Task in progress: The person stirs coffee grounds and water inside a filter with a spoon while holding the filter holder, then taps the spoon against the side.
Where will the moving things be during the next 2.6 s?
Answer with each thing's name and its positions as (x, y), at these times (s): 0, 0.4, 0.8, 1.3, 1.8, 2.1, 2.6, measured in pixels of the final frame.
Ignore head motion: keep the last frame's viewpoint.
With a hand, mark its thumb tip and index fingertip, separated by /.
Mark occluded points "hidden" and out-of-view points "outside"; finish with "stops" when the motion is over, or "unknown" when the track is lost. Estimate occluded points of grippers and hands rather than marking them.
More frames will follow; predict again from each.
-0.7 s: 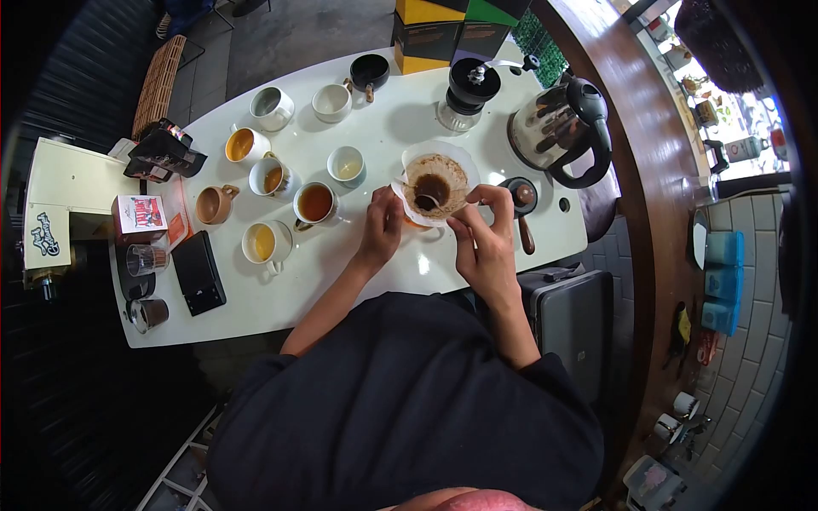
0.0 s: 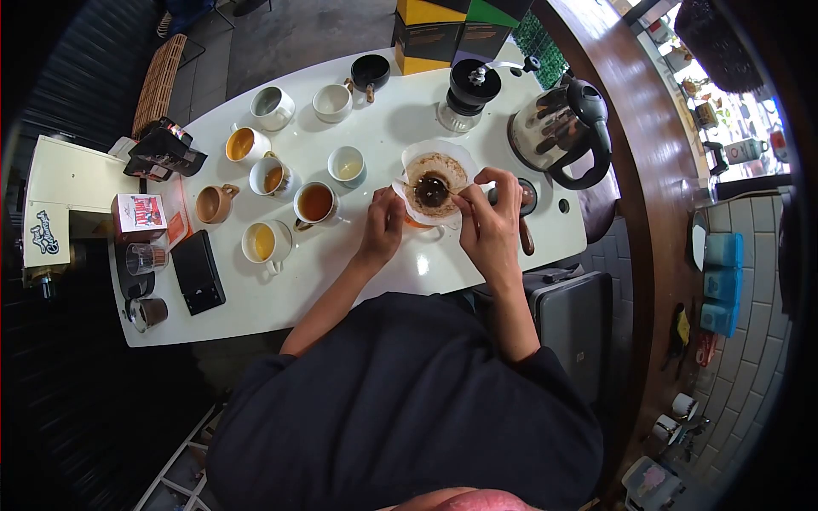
small metal spoon: (446, 192) (445, 195) (436, 204) (441, 209) (435, 205) (440, 200) (444, 193)
right hand: (458, 200)/(463, 195) (453, 203)/(461, 200) (442, 220)/(449, 214) (459, 228)/(461, 224) (448, 222)/(454, 216) (455, 211)/(457, 202) (452, 205)/(461, 199)

